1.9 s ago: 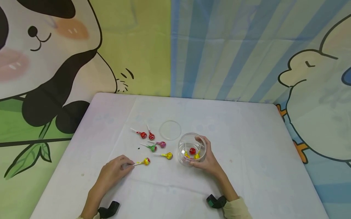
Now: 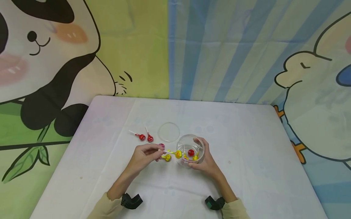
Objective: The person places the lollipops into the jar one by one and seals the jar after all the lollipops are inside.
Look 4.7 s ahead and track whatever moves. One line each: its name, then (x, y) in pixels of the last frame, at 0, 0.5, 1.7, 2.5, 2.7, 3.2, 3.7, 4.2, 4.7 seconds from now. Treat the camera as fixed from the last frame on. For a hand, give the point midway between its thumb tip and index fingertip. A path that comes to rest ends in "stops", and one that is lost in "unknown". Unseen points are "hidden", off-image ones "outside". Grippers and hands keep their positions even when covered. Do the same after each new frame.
yellow lollipop: (177, 154) (190, 156) stops
left hand: (161, 153) (181, 153) (190, 155) (151, 142) (147, 145) (130, 133) (131, 136) (133, 138) (136, 139)

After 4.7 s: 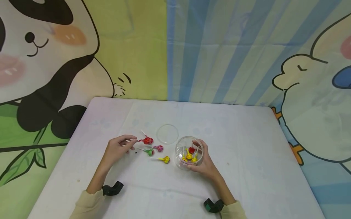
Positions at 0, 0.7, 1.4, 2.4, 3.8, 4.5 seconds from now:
red lollipop: (145, 141) (154, 143) (179, 148) (195, 158) (190, 158) (190, 158)
left hand: (134, 141) (139, 142) (165, 147) (190, 159) (145, 152) (151, 159)

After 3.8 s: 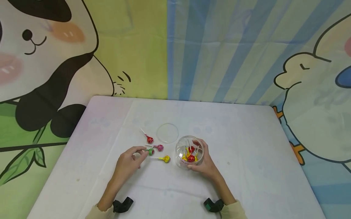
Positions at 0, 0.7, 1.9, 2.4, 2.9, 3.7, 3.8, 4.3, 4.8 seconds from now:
yellow lollipop: (166, 159) (166, 159) (166, 159) (162, 156) (160, 151) (176, 148) (179, 149) (188, 151) (191, 154)
left hand: (145, 152) (151, 159) (154, 162) (152, 157) (147, 152) (162, 148) (166, 149) (176, 150) (179, 152)

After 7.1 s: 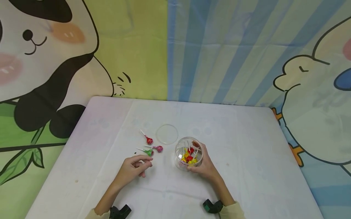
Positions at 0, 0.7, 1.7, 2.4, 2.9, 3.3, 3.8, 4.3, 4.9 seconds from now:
red lollipop: (149, 140) (149, 140) (151, 142) (166, 146) (179, 151) (185, 152) (186, 159) stops
left hand: (149, 163) (137, 139) (141, 133) (150, 140) (163, 145) (175, 148) (184, 153) (183, 153) (153, 143)

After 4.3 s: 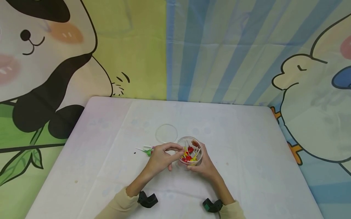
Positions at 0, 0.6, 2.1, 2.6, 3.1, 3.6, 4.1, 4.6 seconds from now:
pink lollipop: (158, 148) (158, 148) (158, 148) (158, 148) (159, 148) (164, 144) (175, 156) (180, 154)
left hand: (182, 153) (152, 143) (144, 145) (145, 146) (148, 144) (149, 141) (158, 152) (167, 151)

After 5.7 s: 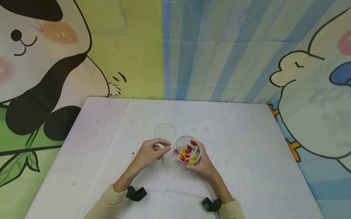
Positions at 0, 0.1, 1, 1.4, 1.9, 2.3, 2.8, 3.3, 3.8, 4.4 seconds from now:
green lollipop: (146, 152) (146, 152) (146, 152) (146, 152) (146, 152) (147, 152) (148, 154) (162, 152) (177, 152) (178, 153)
left hand: (169, 148) (166, 148) (142, 147) (139, 148) (135, 151) (135, 153) (135, 153) (145, 151) (167, 152) (173, 150)

